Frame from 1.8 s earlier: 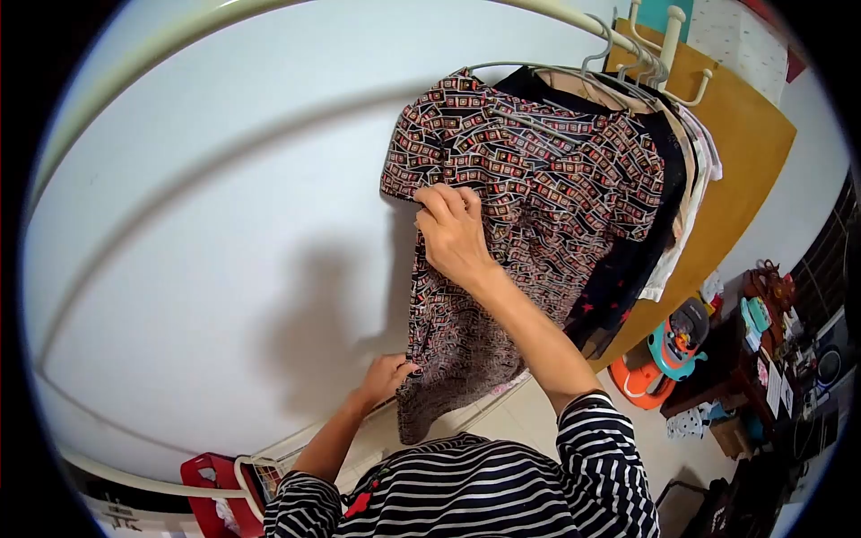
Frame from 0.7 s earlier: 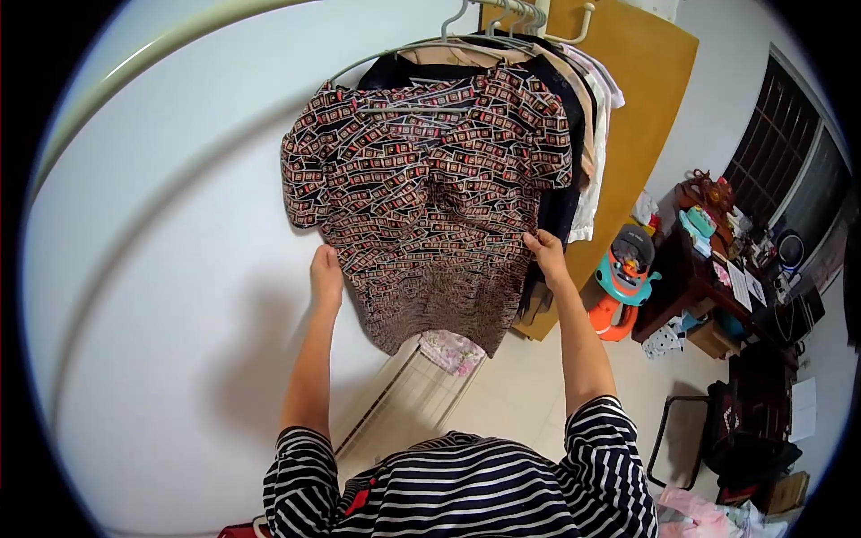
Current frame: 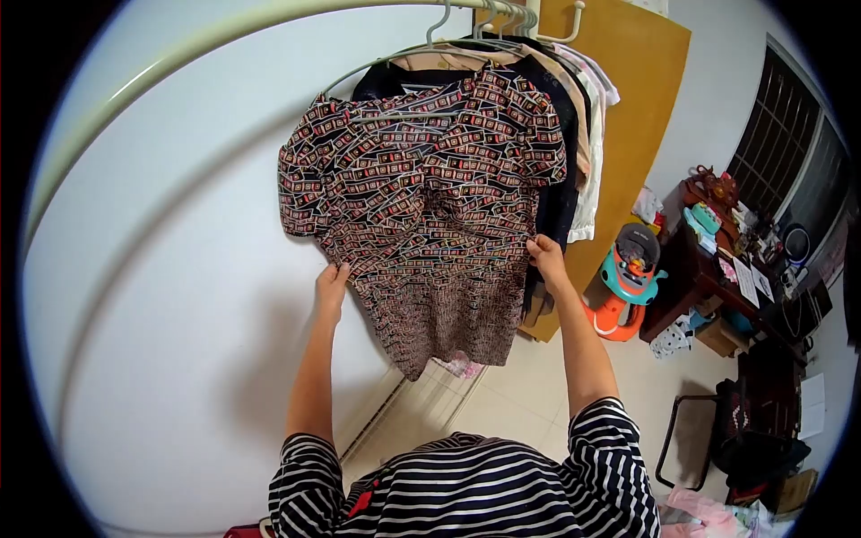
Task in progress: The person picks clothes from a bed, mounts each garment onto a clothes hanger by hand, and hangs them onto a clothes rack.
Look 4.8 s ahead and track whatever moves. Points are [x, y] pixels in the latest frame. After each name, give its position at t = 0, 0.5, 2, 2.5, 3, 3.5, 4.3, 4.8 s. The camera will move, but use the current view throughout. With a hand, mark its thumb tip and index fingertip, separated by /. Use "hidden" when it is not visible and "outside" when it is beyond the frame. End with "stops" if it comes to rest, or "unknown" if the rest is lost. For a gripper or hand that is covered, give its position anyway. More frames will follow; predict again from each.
dark patterned short-sleeved dress: [430, 215] [424, 215] [428, 233] stops
left hand: [346, 263]/[351, 263] [339, 265]/[344, 265] [508, 485]/[506, 477] outside outside outside unknown
right hand: [527, 239]/[528, 249] [525, 242]/[525, 252] [569, 466]/[566, 467] [562, 536]/[558, 536] outside outside unknown

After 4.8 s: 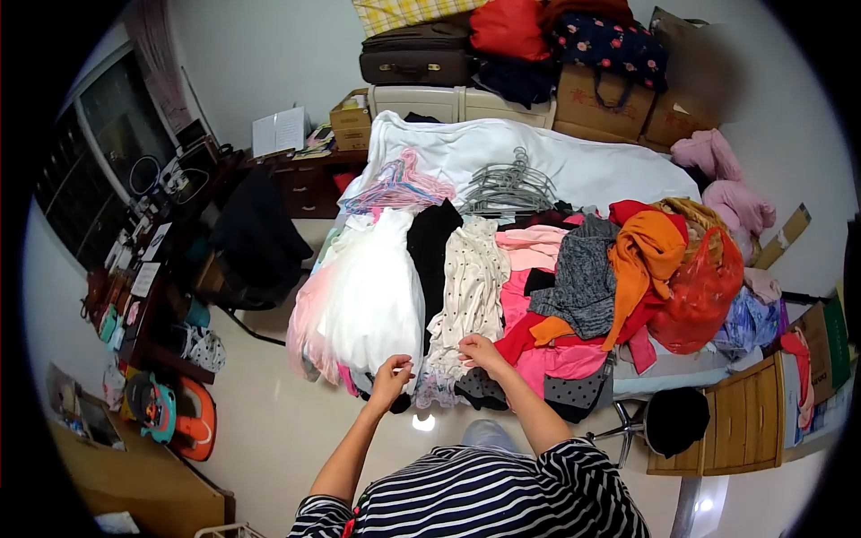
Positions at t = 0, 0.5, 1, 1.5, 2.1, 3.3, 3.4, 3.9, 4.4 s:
cream polka-dot skirt: [468, 289] [468, 289] [466, 280] [472, 270] [470, 271] [468, 278] [470, 278] [419, 291] [332, 414]
gray clothes hanger: hidden hidden hidden hidden [502, 196] [476, 227] [477, 229] [423, 253] [293, 393]
left hand: [410, 366]/[409, 358] [431, 307]/[430, 301] [451, 286]/[444, 280] [445, 267]/[447, 269] [460, 281]/[438, 277] [457, 271]/[449, 256] [464, 270]/[460, 259] [436, 326]/[435, 305] [319, 415]/[315, 403]
right hand: [458, 346]/[459, 345] [474, 290]/[481, 282] [473, 283]/[476, 276] [455, 280]/[463, 283] [492, 210]/[497, 205] [470, 251]/[477, 251] [470, 253]/[476, 254] [419, 278]/[424, 275] [335, 415]/[327, 407]

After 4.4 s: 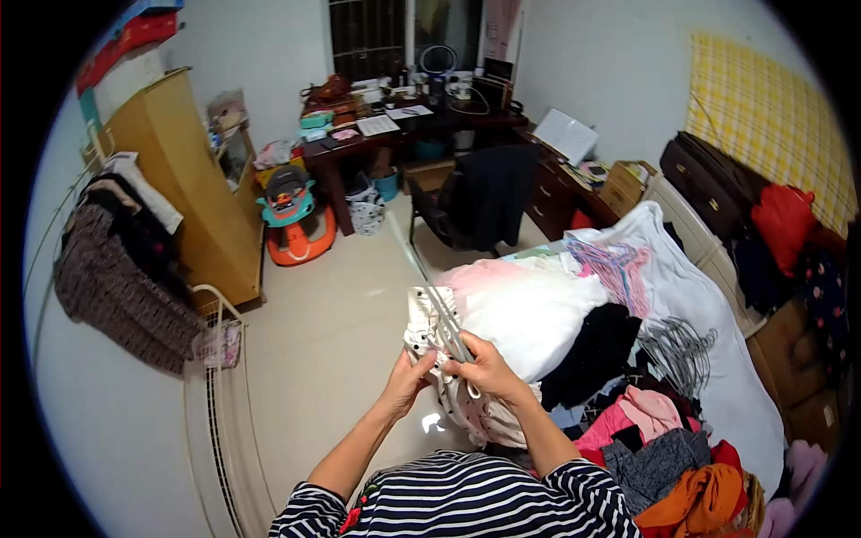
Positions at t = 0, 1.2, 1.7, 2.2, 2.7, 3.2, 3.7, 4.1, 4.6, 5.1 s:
cream polka-dot skirt: [444, 363] [309, 445] [356, 433] [356, 440] [328, 420] [318, 416] [286, 416] [266, 408] [252, 385] [291, 375]
gray clothes hanger: [444, 323] [227, 390] [279, 413] [291, 415] [297, 368] [316, 369] [319, 341] [331, 358] [332, 296] [279, 310]
left hand: [430, 352]/[433, 342] [296, 392]/[315, 399] [339, 394]/[350, 391] [352, 403]/[357, 397] [286, 397]/[287, 382] [291, 379]/[293, 363] [247, 360]/[249, 355] [228, 342]/[231, 339] [227, 324]/[233, 317] [268, 318]/[275, 309]
right hand: [445, 366]/[446, 356] [283, 414]/[281, 410] [321, 424]/[319, 421] [331, 420]/[330, 418] [334, 391]/[329, 390] [323, 384]/[315, 381] [331, 356]/[326, 363] [359, 364]/[352, 368] [349, 317]/[349, 328] [289, 332]/[291, 324]

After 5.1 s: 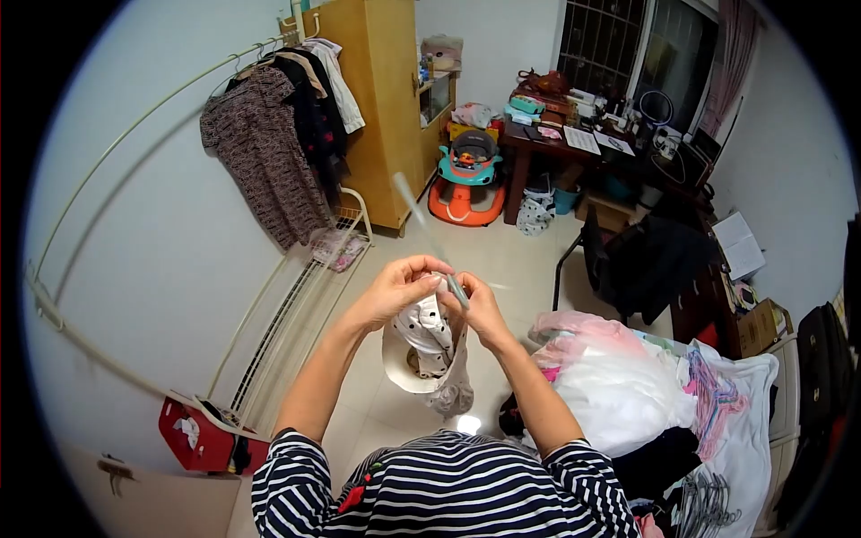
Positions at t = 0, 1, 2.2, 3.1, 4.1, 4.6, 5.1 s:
cream polka-dot skirt: [428, 343] [459, 325] [484, 398] [436, 359] [406, 388] [413, 354] [439, 389]
gray clothes hanger: [447, 273] [568, 269] [495, 314] [505, 294] [471, 369] [474, 358] [485, 364]
left hand: [441, 280]/[450, 275] [394, 312]/[402, 309] [474, 376]/[477, 379] [392, 342]/[399, 341] [388, 323]/[383, 337] [461, 380]/[449, 379] [456, 364]/[446, 352]
right hand: [441, 296]/[446, 290] [520, 276]/[540, 285] [473, 360]/[498, 357] [483, 327]/[500, 329] [484, 380]/[477, 383] [463, 359]/[459, 361] [484, 390]/[463, 362]

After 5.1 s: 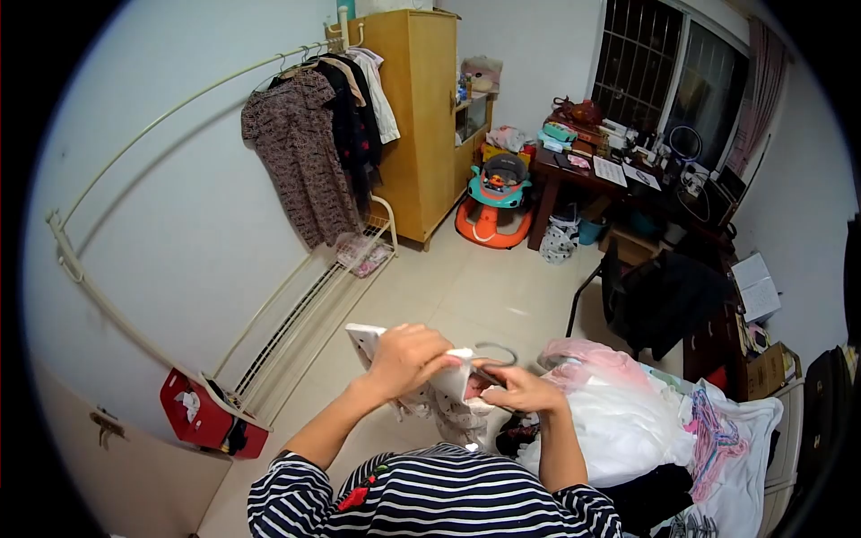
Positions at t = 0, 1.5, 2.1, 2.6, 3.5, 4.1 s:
cream polka-dot skirt: [437, 390] [415, 359] [431, 362] [397, 329] [284, 245] [306, 178]
gray clothes hanger: [484, 373] [419, 322] [413, 323] [393, 272] [281, 215] [292, 153]
left hand: [456, 368]/[448, 355] [372, 320]/[368, 315] [370, 316]/[367, 318] [327, 280]/[324, 286] [235, 230]/[235, 234] [251, 173]/[252, 179]
right hand: [480, 397]/[463, 368] [502, 336]/[494, 330] [477, 345]/[492, 335] [463, 285]/[474, 282] [334, 219]/[337, 218] [342, 146]/[340, 149]

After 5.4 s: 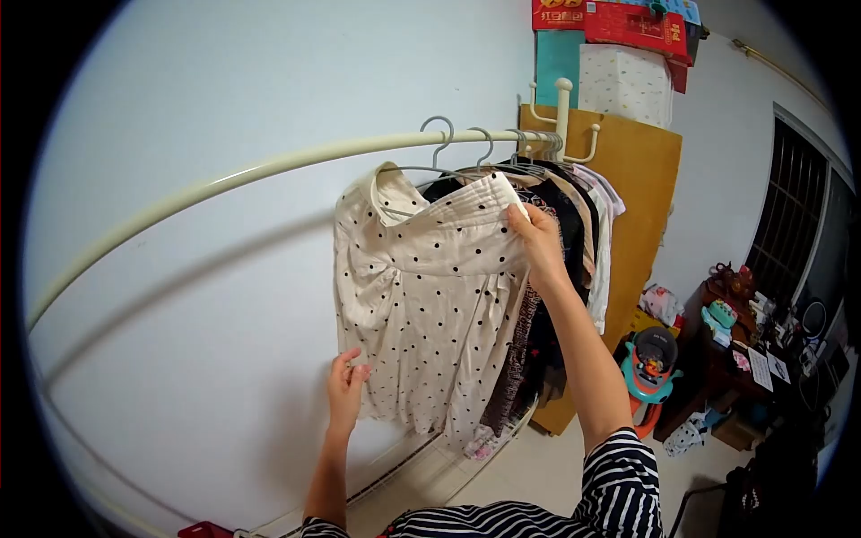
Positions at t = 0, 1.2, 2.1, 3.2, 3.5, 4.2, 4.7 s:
cream polka-dot skirt: [428, 309] [430, 314] [459, 312] [462, 327] [462, 327] hidden hidden
left hand: [359, 365]/[358, 352] [445, 248]/[421, 201] [458, 259]/[440, 215] [549, 532]/[580, 510] outside unknown
right hand: [511, 207]/[500, 212] [507, 212]/[510, 217] [502, 231]/[506, 226] [567, 513]/[567, 508] outside unknown

